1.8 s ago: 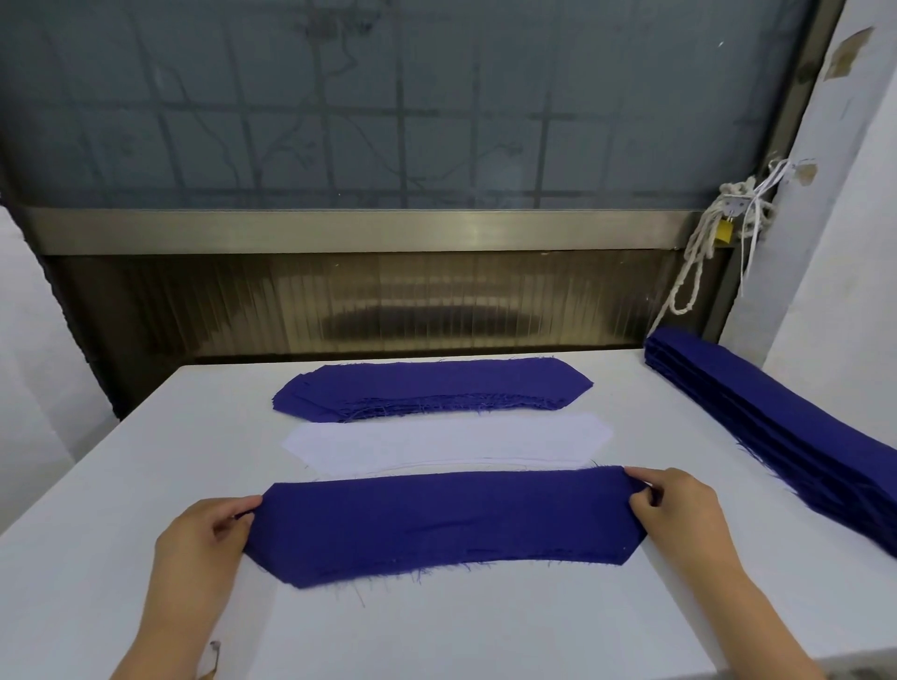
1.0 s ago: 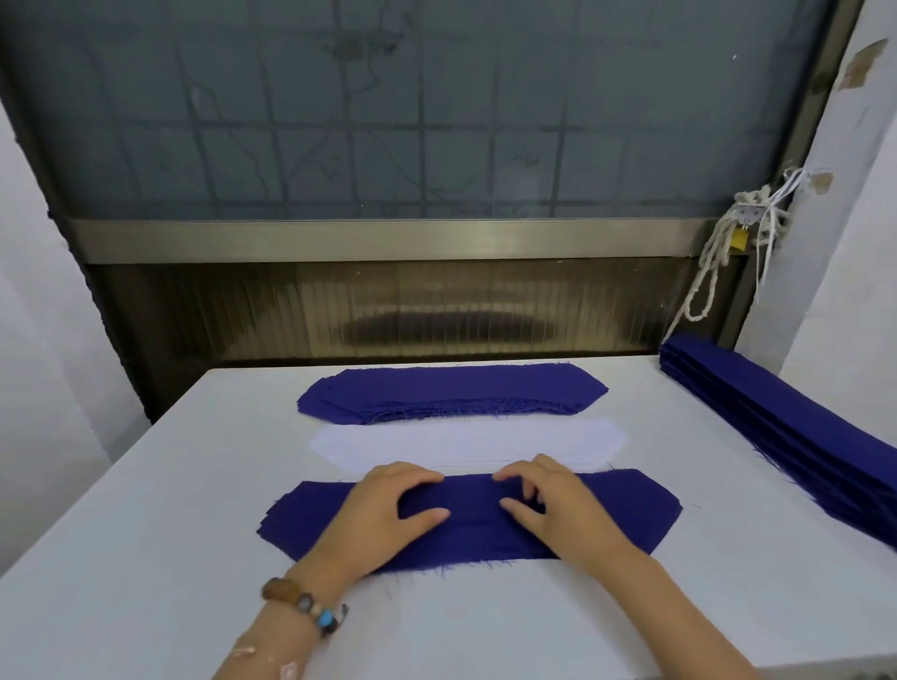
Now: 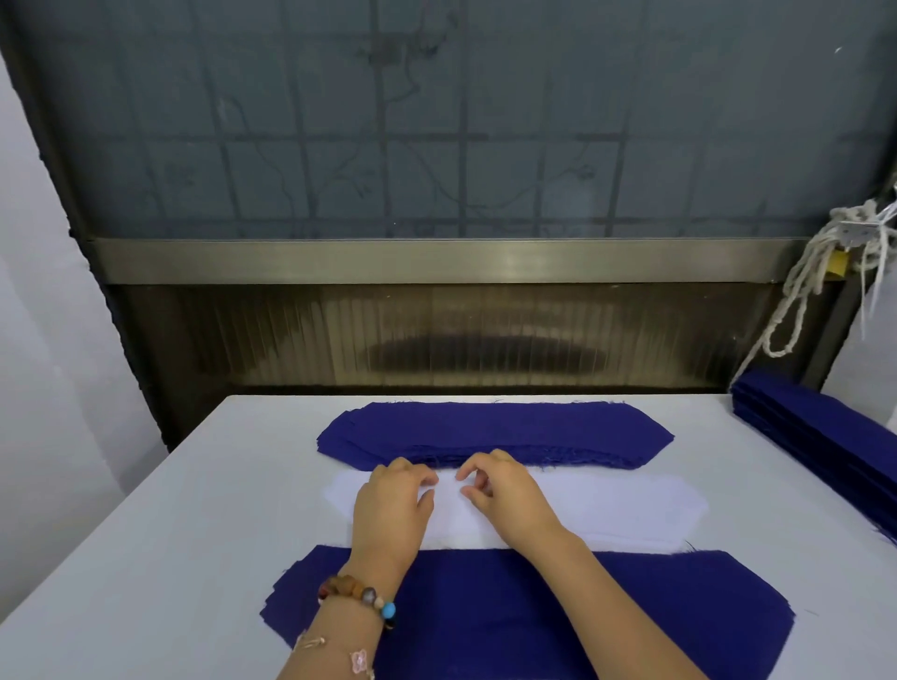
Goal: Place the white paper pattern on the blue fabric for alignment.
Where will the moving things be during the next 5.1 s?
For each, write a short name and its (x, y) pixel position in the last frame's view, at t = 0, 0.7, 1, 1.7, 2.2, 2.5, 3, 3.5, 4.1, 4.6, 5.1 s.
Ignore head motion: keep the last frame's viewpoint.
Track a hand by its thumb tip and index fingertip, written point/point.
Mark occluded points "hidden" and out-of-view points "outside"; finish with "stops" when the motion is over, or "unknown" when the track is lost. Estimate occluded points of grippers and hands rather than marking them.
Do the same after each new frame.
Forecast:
white paper pattern piece: (540, 502) (540, 502) (540, 502) (543, 506) (542, 507) (545, 508) (540, 507) (509, 514) (524, 509) (542, 509) (529, 511)
left hand: (430, 479)/(436, 463) (430, 475)/(425, 453) (430, 475)/(432, 458) (438, 481)/(433, 469) (425, 474)/(419, 471) (422, 465)/(419, 469) (421, 481)/(423, 479) (410, 490)/(406, 490) (410, 491)/(406, 489) (403, 490)/(396, 489) (356, 481)/(351, 496)
right hand: (463, 485)/(458, 474) (459, 487)/(457, 465) (462, 485)/(458, 471) (466, 489)/(465, 473) (465, 487)/(465, 471) (466, 488)/(463, 467) (468, 486)/(464, 479) (515, 485)/(511, 475) (620, 494)/(631, 476) (685, 490)/(691, 485) (684, 489)/(698, 488)

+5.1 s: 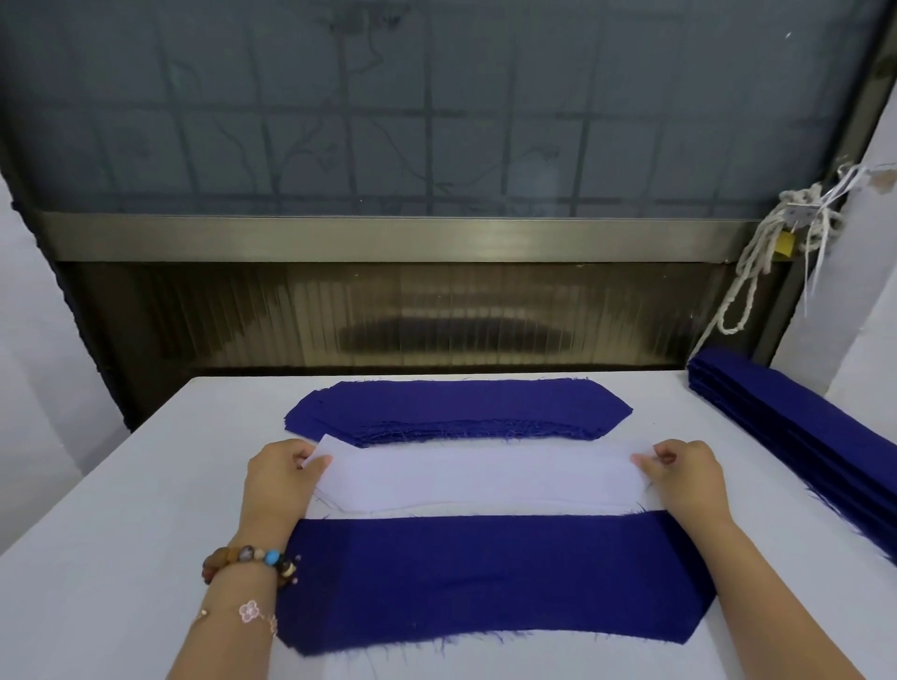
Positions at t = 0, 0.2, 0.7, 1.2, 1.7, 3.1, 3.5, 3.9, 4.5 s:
white paper pattern piece: (485, 474) (483, 473) (484, 454) (482, 490) (481, 543) (478, 556) stops
left hand: (323, 457)/(318, 471) (316, 452)/(319, 462) (312, 433)/(313, 431) (283, 475)/(282, 479) (270, 542)/(273, 560) (263, 555)/(271, 534) (260, 556)/(270, 545) (258, 550)/(270, 546) (244, 544)/(255, 537)
right hand: (638, 457)/(652, 456) (642, 450)/(648, 458) (654, 436)/(659, 433) (684, 459)/(690, 453) (687, 509)/(693, 523) (696, 527)/(695, 526) (691, 530)/(693, 529) (691, 529)/(688, 529) (687, 518)/(678, 523)

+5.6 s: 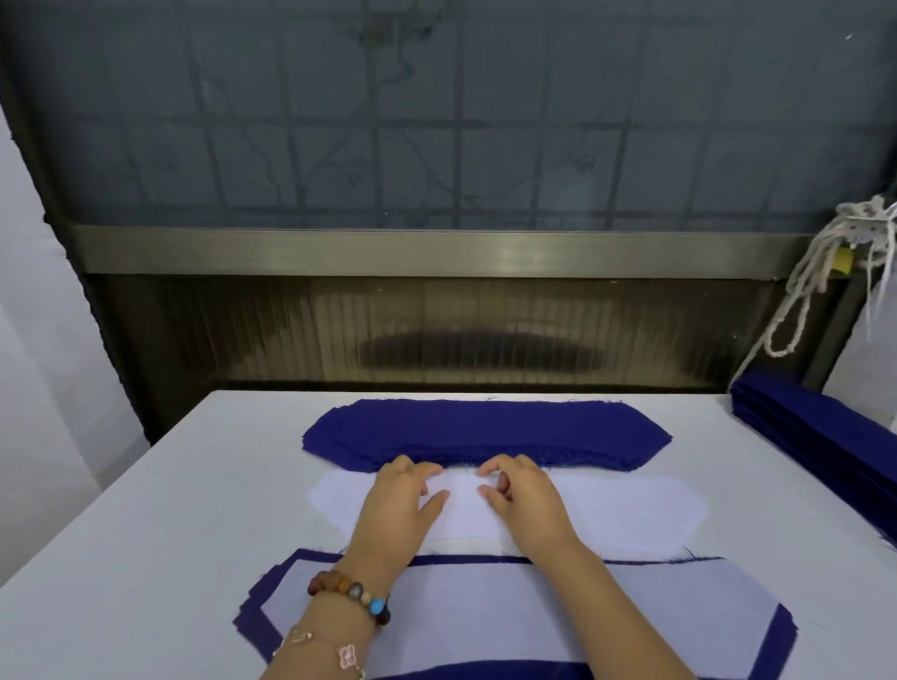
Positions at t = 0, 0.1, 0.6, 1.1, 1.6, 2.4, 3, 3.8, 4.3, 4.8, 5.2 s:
white paper pattern piece: (491, 512) (491, 512) (491, 512) (489, 512) (490, 511) (506, 506) (520, 502) (506, 477) (513, 478) (506, 533) (505, 578)
left hand: (445, 484)/(444, 459) (445, 482)/(442, 454) (448, 478)/(449, 463) (449, 482)/(449, 478) (434, 482)/(422, 468) (389, 485)/(372, 489) (388, 486)/(372, 492) (343, 453)/(340, 466) (350, 456)/(341, 466) (310, 524)/(295, 536) (302, 571)/(293, 592)
right hand: (483, 480)/(478, 466) (479, 481)/(477, 463) (477, 483)/(474, 467) (477, 483)/(471, 466) (479, 482)/(481, 472) (568, 488)/(566, 468) (681, 502)/(686, 496) (696, 469)/(695, 476) (703, 471)/(707, 481) (733, 552)/(743, 566) (744, 589)/(750, 598)

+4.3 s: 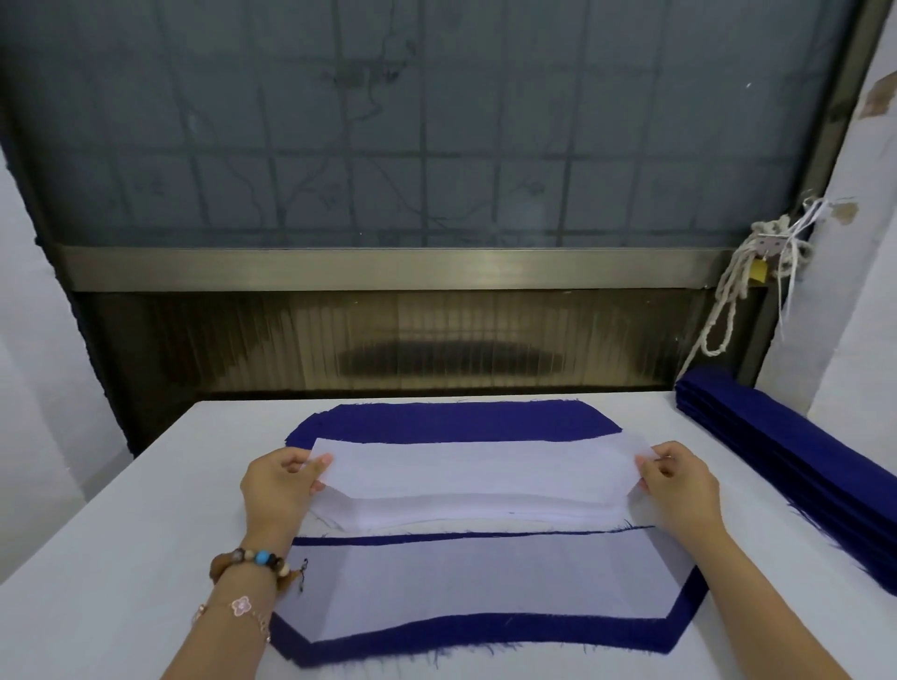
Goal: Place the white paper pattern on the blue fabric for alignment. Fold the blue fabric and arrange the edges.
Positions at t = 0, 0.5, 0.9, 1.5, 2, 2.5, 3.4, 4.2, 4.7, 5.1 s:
white paper pattern piece: (479, 470) (472, 515) (472, 556) (472, 561) (472, 563) (472, 563) (470, 559) (463, 590) stops
left hand: (330, 454)/(322, 463) (294, 512)/(281, 523) (287, 555)/(280, 572) (267, 559)/(288, 552) (267, 563)/(283, 553) (278, 552)/(297, 539) (364, 575)/(322, 562) (393, 432)/(394, 419) (392, 410)/(384, 427) (388, 415)/(378, 404)
right hand: (641, 455)/(644, 463) (661, 520)/(668, 530) (670, 550)/(674, 556) (663, 547)/(678, 557) (681, 559)/(679, 522) (673, 541)/(656, 540) (587, 553)/(610, 556) (456, 428)/(447, 414) (444, 422)/(453, 422) (449, 420)/(449, 408)

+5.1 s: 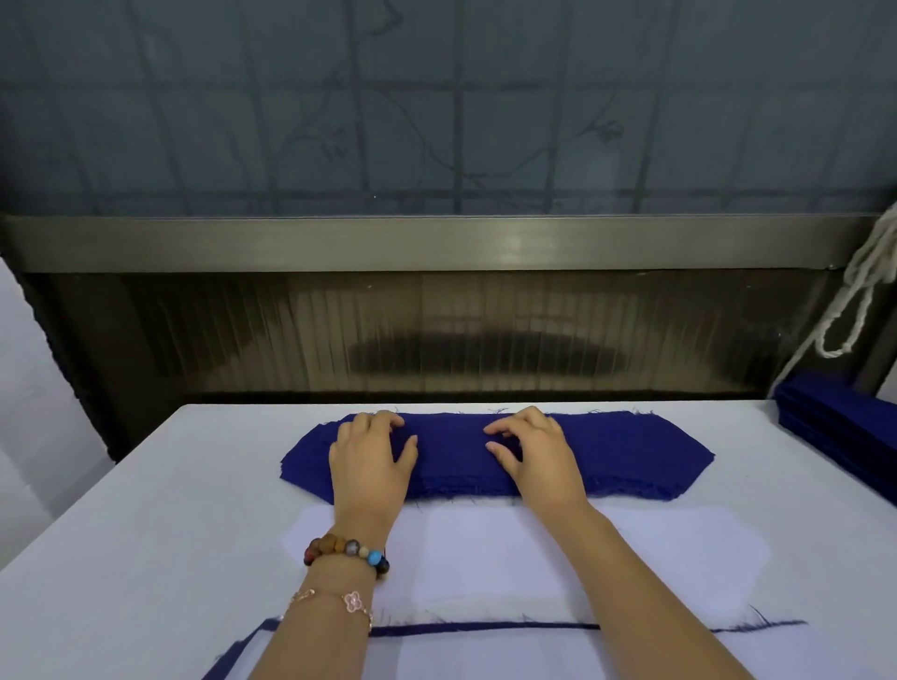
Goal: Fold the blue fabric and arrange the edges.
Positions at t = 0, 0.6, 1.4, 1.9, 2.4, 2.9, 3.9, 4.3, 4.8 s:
blue fabric piece: (479, 447) (479, 447) (481, 447) (481, 446) (482, 448) (482, 438) (505, 440) stops
left hand: (410, 431)/(397, 415) (396, 429)/(371, 405) (354, 415)/(355, 417) (344, 403)/(343, 406) (341, 398)/(339, 414) (356, 403)/(359, 410) (354, 408)/(346, 409) (342, 420)/(316, 393) (343, 423)/(350, 401)
right hand: (488, 439)/(487, 422) (495, 436)/(493, 405) (497, 437)/(489, 417) (497, 437)/(490, 418) (498, 436)/(489, 418) (495, 438)/(491, 402) (652, 434)/(665, 434) (677, 432)/(692, 431) (693, 428)/(699, 424)

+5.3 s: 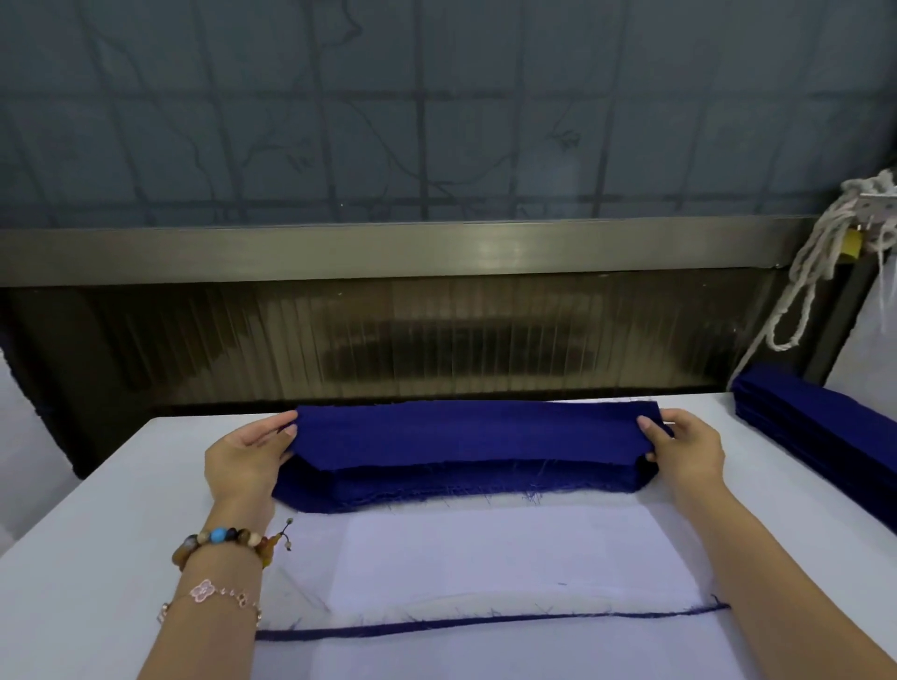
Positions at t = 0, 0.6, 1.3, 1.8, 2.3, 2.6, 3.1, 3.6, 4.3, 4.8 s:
blue fabric piece: (472, 433) (468, 489) (497, 653) (503, 672) outside outside outside outside outside outside
left hand: (289, 429)/(287, 414) (233, 475)/(232, 459) (212, 646)/(218, 630) (210, 660)/(217, 644) (213, 674)/(233, 663) (188, 679)/(216, 664) outside/(225, 669) outside outside/(215, 678) (192, 679)/(219, 655)
right hand: (644, 418)/(645, 419) (687, 467)/(692, 474) (776, 598)/(778, 607) (778, 611)/(770, 616) (769, 615)/(790, 641) (766, 627)/(785, 647) (768, 640)/(776, 648) (781, 633)/(785, 607) (794, 631)/(763, 623) (802, 627)/(768, 624)

